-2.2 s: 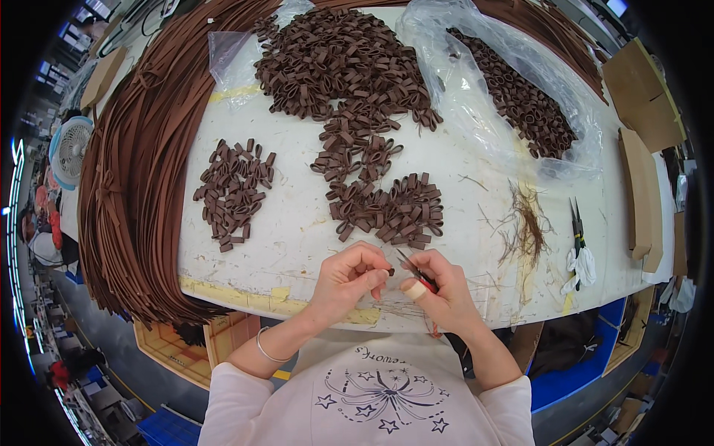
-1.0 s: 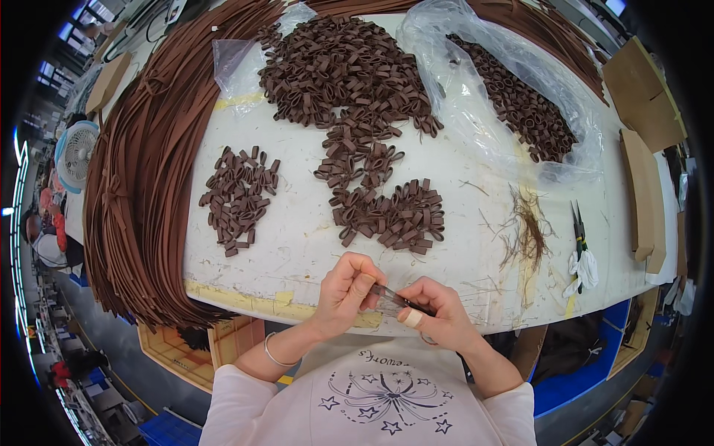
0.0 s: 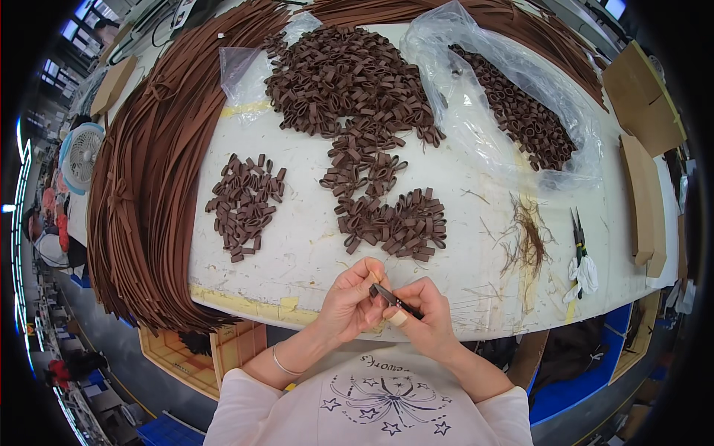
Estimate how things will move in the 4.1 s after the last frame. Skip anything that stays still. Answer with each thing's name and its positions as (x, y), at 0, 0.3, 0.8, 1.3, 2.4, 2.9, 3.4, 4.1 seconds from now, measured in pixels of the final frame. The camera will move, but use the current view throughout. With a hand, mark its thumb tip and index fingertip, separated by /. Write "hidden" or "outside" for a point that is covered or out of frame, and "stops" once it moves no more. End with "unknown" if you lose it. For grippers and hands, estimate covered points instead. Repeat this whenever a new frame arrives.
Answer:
red and black thread snips: (398, 302) (421, 301) (405, 305) (404, 303) (480, 255) (434, 260) (413, 251) (409, 270)
left hand: (371, 273)/(379, 274) (364, 273)/(357, 254) (372, 272)/(369, 253) (374, 272)/(370, 251) (340, 250)/(341, 243) (387, 236)/(391, 221) (390, 276)/(396, 264) (377, 269)/(388, 271)
right hand: (388, 310)/(397, 297) (409, 312)/(421, 299) (397, 317)/(411, 305) (399, 314)/(411, 303) (482, 263)/(487, 246) (430, 267)/(436, 257) (402, 265)/(402, 270) (397, 277)/(399, 270)

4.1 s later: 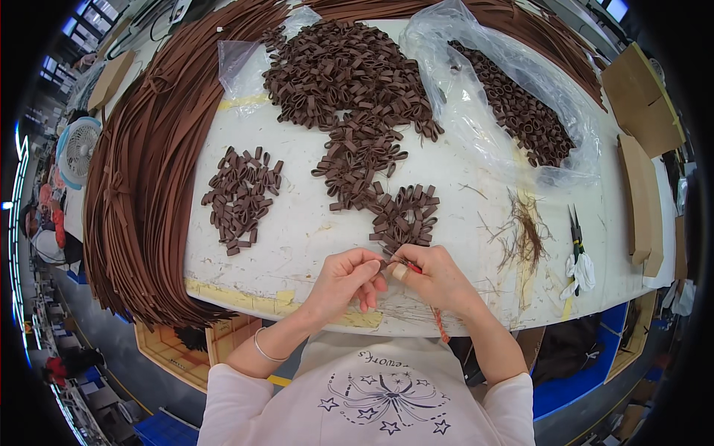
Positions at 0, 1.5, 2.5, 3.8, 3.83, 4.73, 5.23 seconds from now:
red and black thread snips: (406, 264) (398, 283) (400, 293) (404, 275) (404, 274) (400, 272) (385, 276)
small brown fabric loop: (383, 264) (381, 276) (378, 286) (265, 222) stops
left hand: (374, 262)/(385, 265) (373, 278)/(388, 269) (367, 288)/(369, 256) (359, 256)/(376, 252) (359, 258)/(376, 253) (358, 261)/(374, 252) (357, 262)/(368, 259)
right hand: (394, 270)/(396, 264) (402, 293)/(408, 277) (405, 294)/(404, 295) (397, 284)/(408, 273) (396, 283)/(407, 273) (395, 280)/(405, 266) (393, 279)/(390, 285)

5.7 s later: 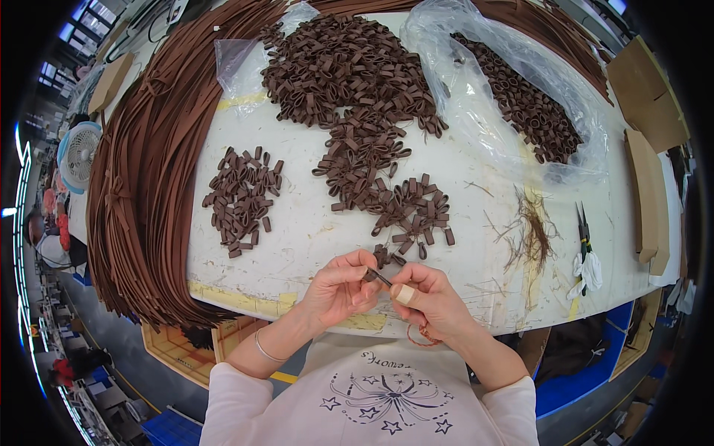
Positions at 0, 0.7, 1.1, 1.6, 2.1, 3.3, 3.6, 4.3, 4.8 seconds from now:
red and black thread snips: (386, 282) (429, 255) (434, 276) (402, 291) (397, 300) (417, 304) (408, 308) (399, 304) (402, 305)
small brown fabric loop: hidden hidden (392, 260) (368, 280) (367, 303) (377, 303) (378, 307) (377, 309) (380, 302)
left hand: (358, 265)/(368, 267) (349, 253)/(351, 247) (390, 264)/(385, 262) (355, 274)/(372, 289) (359, 300)/(371, 314) (370, 302)/(380, 313) (372, 302)/(380, 320) (369, 299)/(389, 321) (369, 290)/(382, 302)
right hand: (396, 287)/(394, 292) (430, 266)/(445, 260) (427, 288)/(439, 275) (398, 302)/(406, 289) (395, 312)/(405, 302) (413, 314)/(419, 300) (408, 318)/(411, 305) (403, 316)/(405, 296) (409, 308)/(408, 312)

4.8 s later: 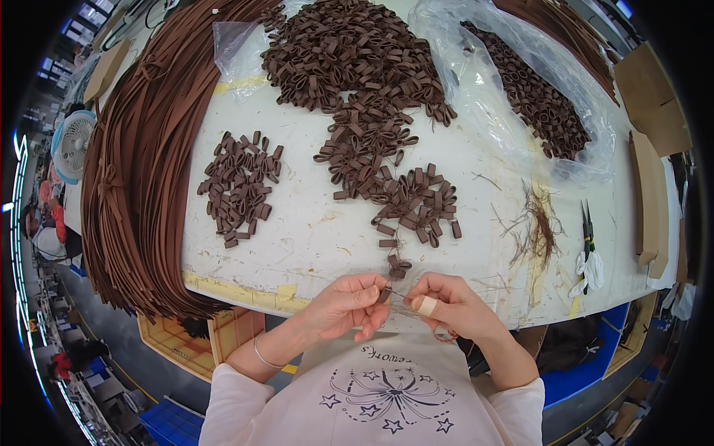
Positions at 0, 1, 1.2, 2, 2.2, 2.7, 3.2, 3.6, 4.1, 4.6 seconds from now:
red and black thread snips: (406, 299) (418, 284) (428, 276) (412, 246) (424, 233) (431, 235) (414, 282) (404, 277) (417, 271) (406, 294)
small brown fabric loop: (384, 295) (358, 276) hidden hidden hidden hidden hidden hidden hidden hidden
small brown fabric loop: hidden (373, 285) (374, 284) (398, 254) (402, 250) (383, 261) (382, 268) (379, 268) (378, 264) (383, 287)
left hand: (373, 283)/(386, 296) (349, 278)/(346, 268) (278, 227)/(276, 213) (339, 266)/(340, 257) (396, 264)/(400, 242) (381, 268)/(389, 264) (375, 274)/(389, 264) (377, 277)/(390, 262) (372, 272)/(379, 241) (373, 290)/(389, 250)
right hand: (414, 302)/(412, 306) (413, 293)/(427, 283) (424, 286)/(440, 278) (398, 261)/(402, 257) (411, 250)/(408, 253) (425, 238)/(428, 236) (408, 295)/(416, 271) (406, 291)/(413, 270) (417, 287)/(419, 274) (411, 303)/(411, 297)

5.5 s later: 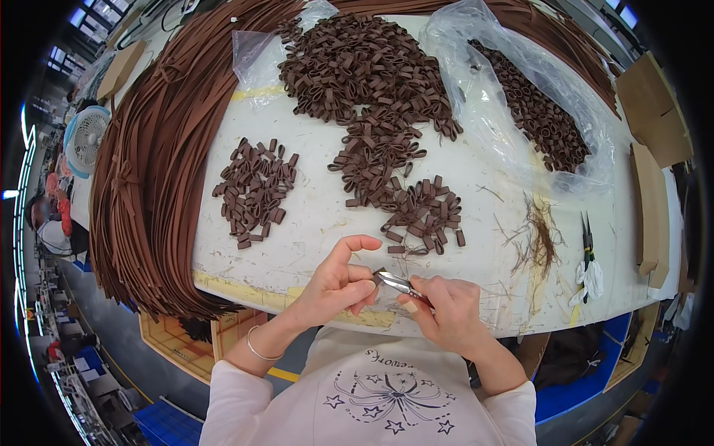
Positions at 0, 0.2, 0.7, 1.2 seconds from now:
red and black thread snips: (405, 287) (414, 281) (418, 278) (427, 279)
small brown fabric loop: (377, 278) (376, 275) (284, 226) (284, 226)
small brown fabric loop: (376, 274) (376, 274) (376, 274) (410, 265)
left hand: (369, 283)/(374, 246) (366, 282)/(371, 247) (354, 270)/(357, 262) (404, 278)/(406, 266)
right hand: (402, 301)/(415, 285) (408, 293)/(423, 279) (415, 289)/(433, 279) (408, 285)/(412, 270)

